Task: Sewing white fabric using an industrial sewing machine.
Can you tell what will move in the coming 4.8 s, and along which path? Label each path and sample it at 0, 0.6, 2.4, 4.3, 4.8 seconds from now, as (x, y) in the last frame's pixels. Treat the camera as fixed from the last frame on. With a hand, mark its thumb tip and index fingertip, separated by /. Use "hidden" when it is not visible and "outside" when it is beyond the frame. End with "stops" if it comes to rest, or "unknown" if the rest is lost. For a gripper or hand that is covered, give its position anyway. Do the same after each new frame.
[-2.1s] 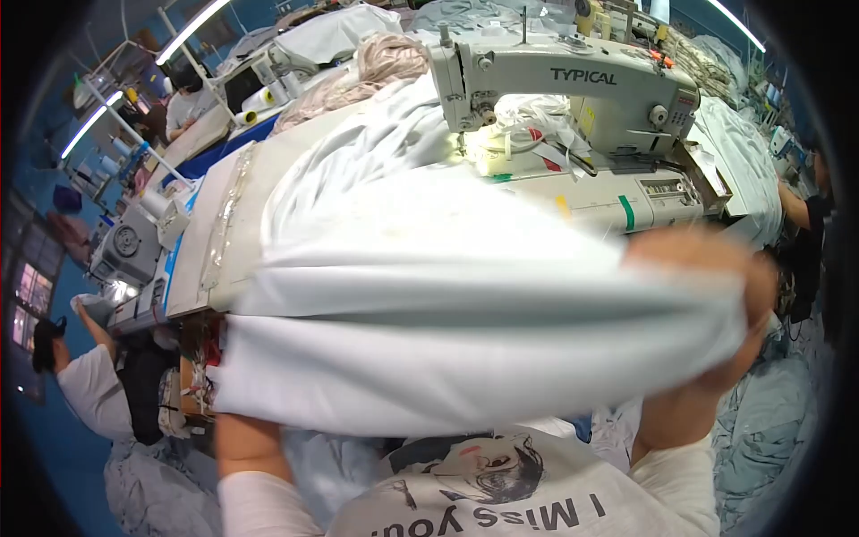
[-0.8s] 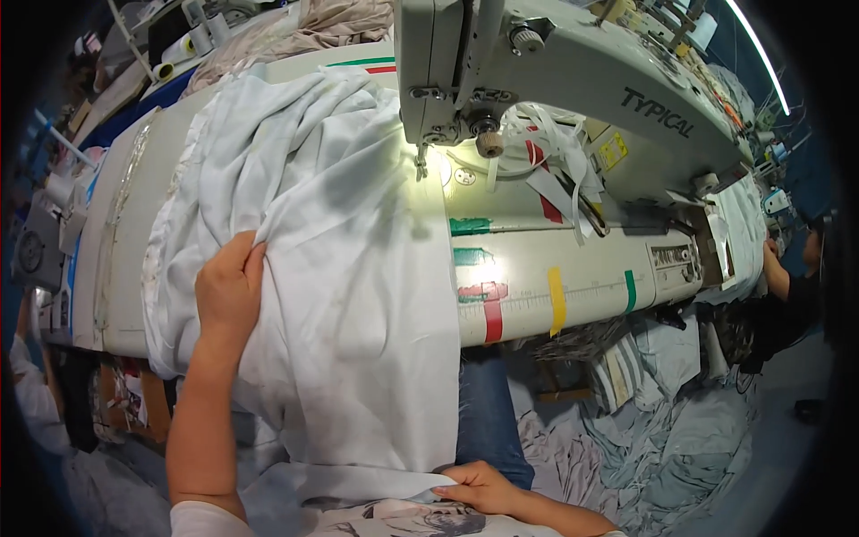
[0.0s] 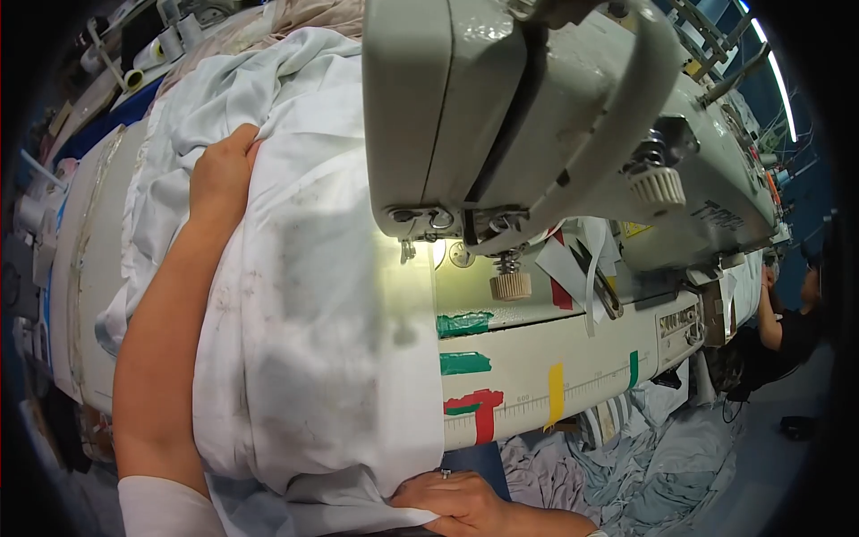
large white fabric: (295, 268) (287, 236) (304, 235) (280, 307) (208, 333)
left hand: (260, 142)/(252, 143) (269, 79)/(264, 79) (393, 70)/(412, 22) (60, 171)/(74, 158) unknown
right hand: (419, 514)/(400, 499) (398, 423)/(377, 409) (444, 411)/(431, 398) outside/(389, 521) outside

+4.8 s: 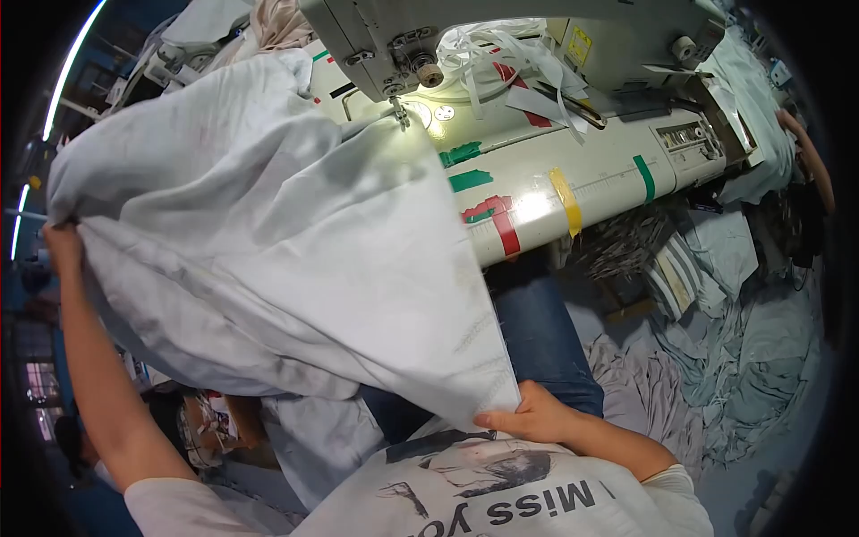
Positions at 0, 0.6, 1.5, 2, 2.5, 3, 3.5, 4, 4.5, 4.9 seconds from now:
large white fabric: (289, 242) (321, 234) (330, 191) (321, 219) (330, 222) (341, 235) (332, 242) (339, 230) (331, 232) (333, 215)
left hand: (72, 216)/(61, 219) (229, 225)/(223, 229) (223, 133)/(219, 136) (197, 274)/(173, 269) (117, 156)/(112, 154) (226, 210)/(213, 197) (226, 208)/(213, 196) (229, 212)/(215, 198) (231, 227)/(219, 224) (218, 204)/(213, 205)
right hand: (478, 423)/(475, 419) (480, 413)/(472, 403) (463, 374)/(452, 371) (479, 372)/(472, 365) (494, 379)/(529, 316) (497, 373)/(509, 327) (498, 324)/(516, 287) (486, 306)/(490, 296) (494, 387)/(483, 397) (489, 373)/(476, 381)

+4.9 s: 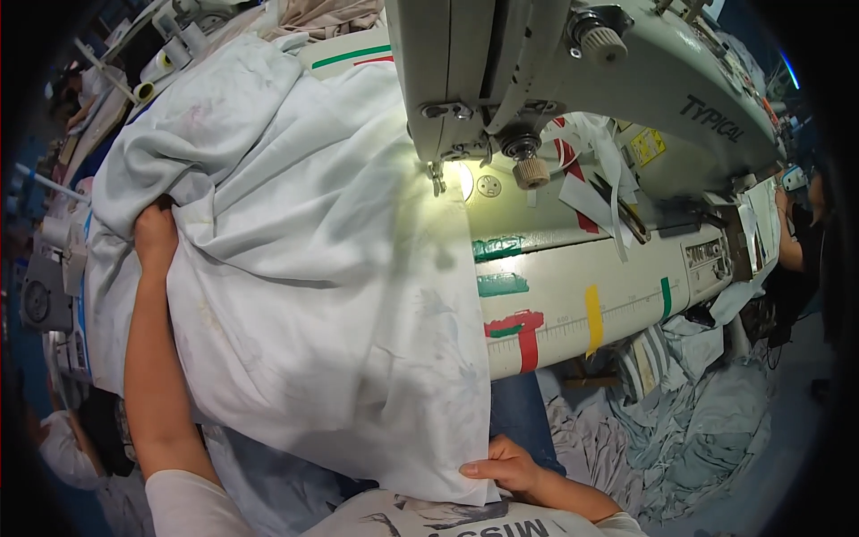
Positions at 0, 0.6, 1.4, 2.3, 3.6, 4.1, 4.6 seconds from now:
large white fabric: (302, 262) (295, 230) (285, 204) (292, 183) (278, 171) (269, 160) (254, 136)
left hand: (165, 204)/(159, 203) (181, 133)/(176, 134) (203, 117)/(195, 124) (188, 161)/(172, 133) (444, 346)/(452, 274) (443, 360)/(457, 308) (408, 283)/(432, 242)
right hand: (466, 468)/(451, 473) (461, 448)/(442, 447) (460, 366)/(437, 367) (466, 328)/(438, 341) (512, 342)/(510, 325) (479, 355)/(471, 330) (449, 309)/(444, 264)

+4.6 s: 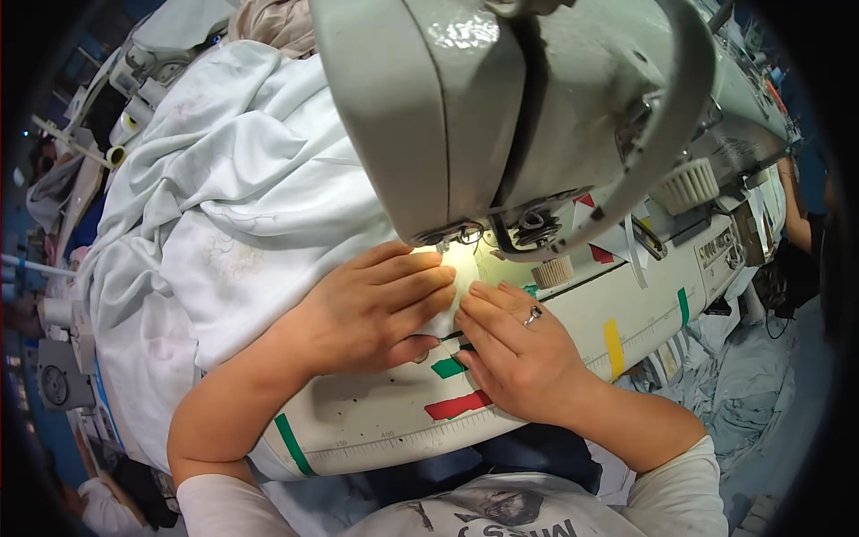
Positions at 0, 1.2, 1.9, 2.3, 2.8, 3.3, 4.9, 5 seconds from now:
white ribbon strip: hidden (487, 285) (441, 311) (329, 332) (405, 340) (314, 292) stops
left hand: (430, 337)/(448, 295) (425, 346)/(448, 303) (431, 375)/(411, 358) (375, 329)/(362, 324) (366, 298)/(350, 296) (418, 370)/(431, 331) (424, 322)/(434, 307) (425, 324)/(436, 309)
right hand: (473, 355)/(463, 316) (499, 332)/(513, 335) (595, 195)/(589, 176) (548, 232)/(540, 220) (599, 166)/(603, 159) (472, 356)/(473, 326) (487, 348)/(466, 324) (487, 348)/(467, 325)

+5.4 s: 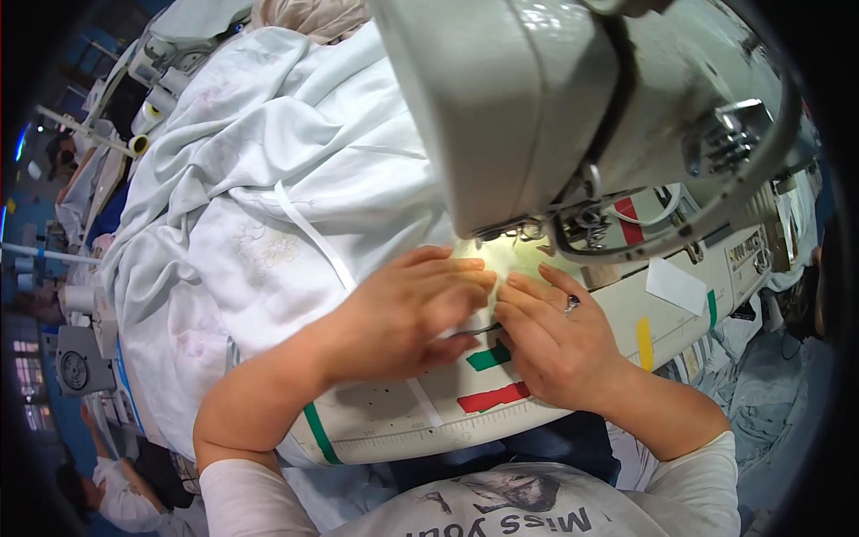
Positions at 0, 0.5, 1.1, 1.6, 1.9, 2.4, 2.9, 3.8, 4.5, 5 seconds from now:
large white fabric: (268, 215) (261, 204) (273, 224) (273, 217) (273, 216) (265, 213) (273, 211) (278, 208) (270, 203) (270, 195)
white ribbon strip: (345, 279) (345, 279) (372, 393) (442, 331) (557, 351) (502, 257) (505, 255) (502, 255) (499, 253) (481, 261)
left hand: (449, 329)/(471, 303) (361, 340)/(384, 339) (341, 365)/(370, 353) (404, 326)/(404, 302) (506, 361)/(534, 338) (474, 284)/(474, 268) (471, 286)/(477, 269) (470, 297)/(476, 278) (464, 288)/(465, 277) (454, 277)/(450, 274)
right hand: (522, 336)/(506, 311) (517, 331)/(508, 309) (521, 327)/(508, 308) (521, 330)/(511, 311) (522, 344)/(514, 313) (519, 333)/(510, 315) (521, 335)/(509, 316) (522, 339)/(511, 320) (520, 334)/(508, 310) (505, 312)/(496, 284)

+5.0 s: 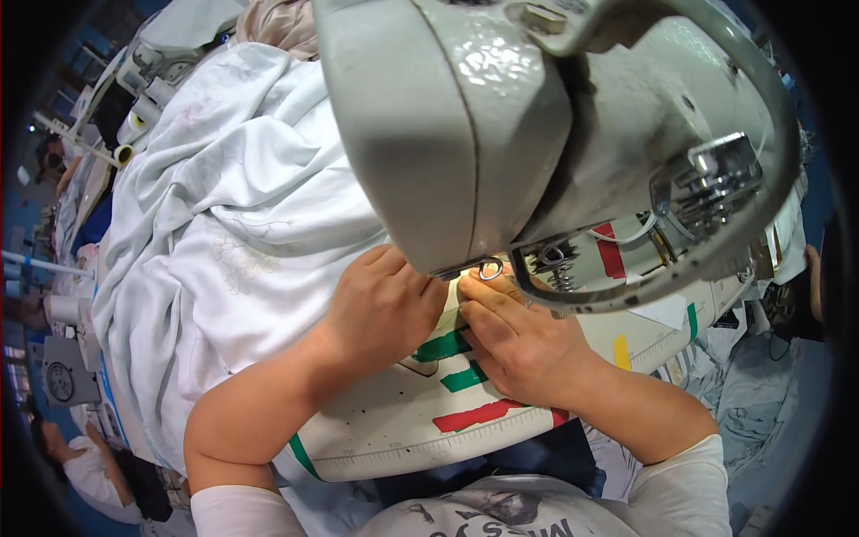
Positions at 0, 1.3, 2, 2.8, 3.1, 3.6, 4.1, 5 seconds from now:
large white fabric: (242, 222) (248, 236) (246, 232) (279, 324) (281, 345) (288, 347) (307, 366) (338, 386)
white ribbon strip: (452, 285) (489, 285) (470, 274) (454, 306) stops
left hand: (425, 300)/(421, 297) (438, 304)/(442, 289) (427, 316)/(447, 275) (271, 419)/(262, 369) (248, 264)/(212, 235) (202, 331)/(189, 346) (406, 346)/(437, 314) (266, 395)/(235, 346)
right hand: (478, 333)/(468, 306) (549, 248)/(553, 227) (555, 252)/(552, 241) (425, 488)/(416, 431) (412, 518)/(397, 476) (489, 451)/(481, 397) (518, 530)/(504, 506) outside/(485, 512)

